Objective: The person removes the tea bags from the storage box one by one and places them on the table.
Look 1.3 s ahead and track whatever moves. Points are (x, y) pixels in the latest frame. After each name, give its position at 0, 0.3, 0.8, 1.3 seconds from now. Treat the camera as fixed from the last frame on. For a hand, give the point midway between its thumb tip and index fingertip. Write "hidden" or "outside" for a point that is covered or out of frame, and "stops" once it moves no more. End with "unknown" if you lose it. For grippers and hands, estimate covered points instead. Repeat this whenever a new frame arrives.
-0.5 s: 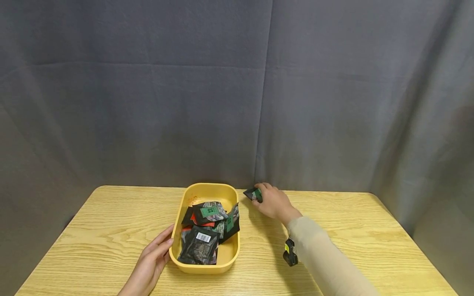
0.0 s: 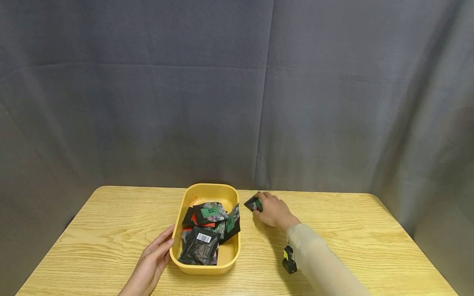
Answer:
right hand: (255, 200) (254, 200) (252, 196) (236, 196)

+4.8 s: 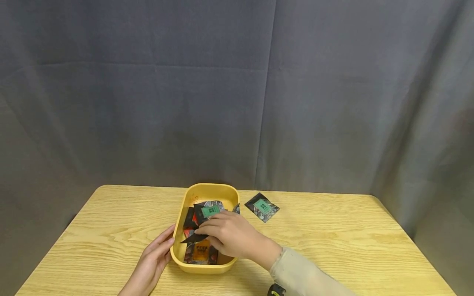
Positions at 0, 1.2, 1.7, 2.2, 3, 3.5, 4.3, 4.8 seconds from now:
black tea bag with barcode: (195, 237) (244, 208) (267, 203) (277, 200) (288, 203) stops
right hand: (204, 231) (251, 205) (268, 200) (279, 198) (291, 199) (290, 201) (287, 207) (287, 205)

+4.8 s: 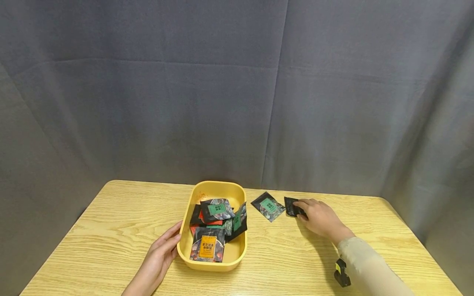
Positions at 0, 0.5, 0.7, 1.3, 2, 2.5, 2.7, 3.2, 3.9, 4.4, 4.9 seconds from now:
right hand: (294, 206) (283, 206) (277, 205) (261, 207) (242, 212) (235, 220) (233, 222) (231, 222) (237, 221) (238, 219) (236, 212)

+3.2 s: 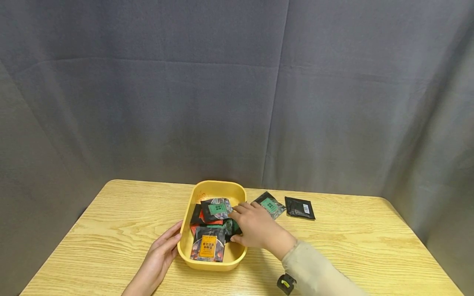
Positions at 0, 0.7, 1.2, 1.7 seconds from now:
right hand: (231, 222) (237, 221) (239, 218) (237, 212)

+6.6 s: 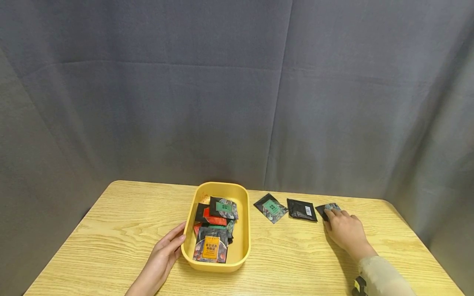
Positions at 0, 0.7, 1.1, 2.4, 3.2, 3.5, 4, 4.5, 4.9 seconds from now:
right hand: (322, 212) (312, 206) (299, 204) (251, 209) (222, 221) (215, 229) (215, 235) (214, 232) (215, 231)

